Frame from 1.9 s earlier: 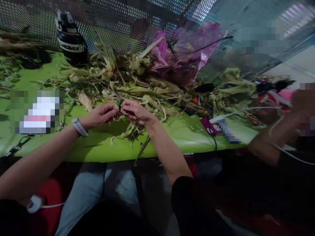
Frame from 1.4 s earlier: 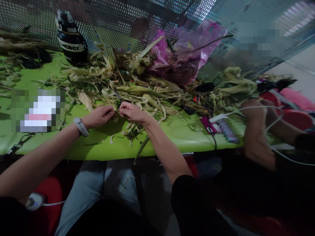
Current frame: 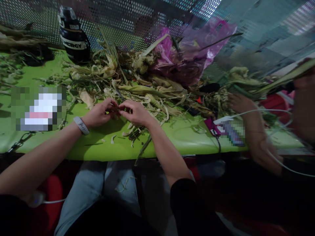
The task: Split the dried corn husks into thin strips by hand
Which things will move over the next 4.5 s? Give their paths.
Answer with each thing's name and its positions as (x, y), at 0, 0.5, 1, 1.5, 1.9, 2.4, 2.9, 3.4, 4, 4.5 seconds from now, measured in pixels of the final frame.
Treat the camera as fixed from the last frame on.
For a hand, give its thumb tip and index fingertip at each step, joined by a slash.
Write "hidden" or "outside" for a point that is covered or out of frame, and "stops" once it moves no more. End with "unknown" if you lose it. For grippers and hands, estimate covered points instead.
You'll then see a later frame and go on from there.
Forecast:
small pale corn husk piece: (119, 110) (117, 109) (119, 111) (119, 109) (116, 107) (117, 107) (119, 106) (110, 102) (116, 106) (113, 111)
left hand: (118, 115)/(117, 109) (119, 116)/(117, 108) (116, 113)/(118, 110) (117, 117)/(119, 111) (114, 113)/(116, 111) (115, 109)/(117, 107) unknown
right hand: (119, 113)/(117, 111) (117, 110)/(121, 114) (119, 114)/(122, 116) (121, 114)/(120, 110) (120, 109)/(117, 104) (117, 111)/(116, 108) (120, 107)/(120, 108) (126, 104)/(126, 105) (116, 104)/(117, 107) (115, 110)/(117, 111)

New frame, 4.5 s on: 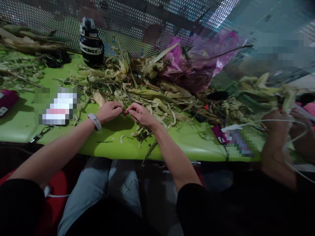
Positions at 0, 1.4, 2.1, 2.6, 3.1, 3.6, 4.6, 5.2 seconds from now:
black-handled scissors: (131, 100) (131, 100) (131, 100) (131, 100) (132, 101) (141, 102) (134, 104) (133, 102)
small pale corn husk piece: (124, 111) (125, 112) (134, 104) (135, 103) (125, 89) (128, 89) (120, 88) (123, 92)
left hand: (120, 109)/(118, 114) (123, 115)/(121, 118) (125, 105)/(126, 91) (132, 110)/(129, 102) (125, 98)/(121, 91) (125, 97)/(122, 95) (121, 95)/(119, 93) (122, 98)/(121, 96)
right hand: (126, 110)/(128, 112) (125, 120)/(126, 120) (140, 98)/(140, 103) (140, 98)/(141, 100) (135, 108)/(138, 106) (143, 108)/(144, 107) (131, 113)/(133, 109) (131, 112)/(134, 104)

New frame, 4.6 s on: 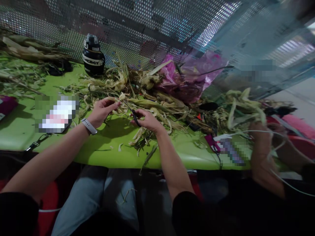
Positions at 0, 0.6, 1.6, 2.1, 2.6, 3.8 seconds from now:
small pale corn husk piece: (121, 98) (124, 102) (125, 103) (125, 104) (123, 105) (121, 106)
left hand: (122, 105)/(120, 103) (123, 108)/(122, 105) (125, 110)/(124, 107) (125, 111)/(123, 108) (124, 109)/(123, 107) (121, 107)/(120, 103)
right hand: (130, 122)/(132, 117) (131, 120)/(133, 113) (130, 120)/(133, 116) (130, 120)/(134, 117) (132, 119)/(137, 119) (134, 118)/(134, 124)

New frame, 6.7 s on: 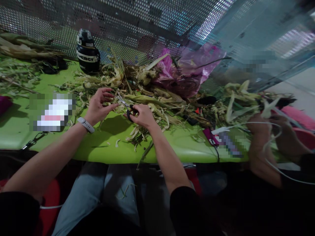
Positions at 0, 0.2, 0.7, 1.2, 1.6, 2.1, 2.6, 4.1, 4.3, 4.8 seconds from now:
small pale corn husk piece: (117, 101) (117, 101) (117, 101) (116, 100) (112, 95) stops
left hand: (119, 106)/(112, 91) (119, 107)/(112, 91) (119, 107)/(113, 91) (119, 107)/(112, 91) (115, 101)/(107, 86) (115, 101)/(107, 86) (115, 103)/(106, 87) (117, 103)/(107, 89) (116, 100)/(105, 89) (115, 99)/(105, 89)
right hand: (128, 115)/(131, 114) (127, 116)/(131, 114) (127, 116)/(132, 114) (129, 113)/(132, 115) (128, 116)/(129, 122) (130, 114)/(128, 124) (131, 114)/(128, 123) (130, 110)/(127, 122) (129, 108)/(124, 123) (128, 111)/(124, 124)

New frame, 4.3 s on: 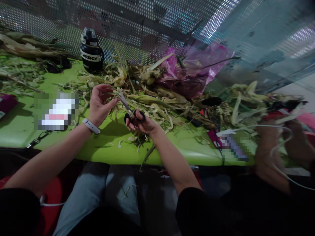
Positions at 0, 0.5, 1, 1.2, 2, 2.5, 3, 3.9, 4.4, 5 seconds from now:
black-handled scissors: (128, 109) (127, 109) (135, 103) (129, 105) (128, 108) (127, 109) (127, 108) (125, 110) (131, 108) (129, 106)
left hand: (120, 100)/(109, 89) (119, 99)/(109, 89) (113, 99)/(99, 84) (113, 99)/(99, 82) (112, 99)/(103, 80) (112, 100)/(104, 80) (113, 100)/(105, 80) (113, 99)/(105, 81) (113, 98)/(109, 86) (116, 101)/(110, 86)
right hand: (132, 108)/(127, 124) (132, 112)/(128, 124) (138, 106)/(133, 118) (129, 114)/(129, 119) (127, 115)/(130, 121) (128, 116)/(128, 123) (129, 115)/(129, 123) (127, 119)/(128, 124) (130, 111)/(129, 121) (129, 113)/(129, 120)

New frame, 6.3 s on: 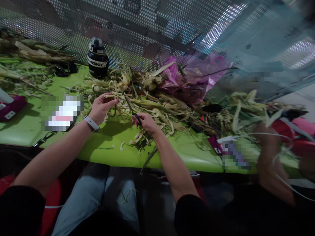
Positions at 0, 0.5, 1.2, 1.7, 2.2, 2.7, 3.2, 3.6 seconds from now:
black-handled scissors: (132, 109) (137, 105) (132, 110) (131, 111) stops
left hand: (119, 101)/(113, 96) (118, 99)/(115, 96) (119, 103)/(117, 100) (119, 99)/(118, 101) (114, 97)/(114, 97) (119, 98)/(116, 100) stops
right hand: (130, 118)/(133, 123) (134, 112)/(135, 119) (130, 117)/(131, 123) (129, 119)/(132, 124) stops

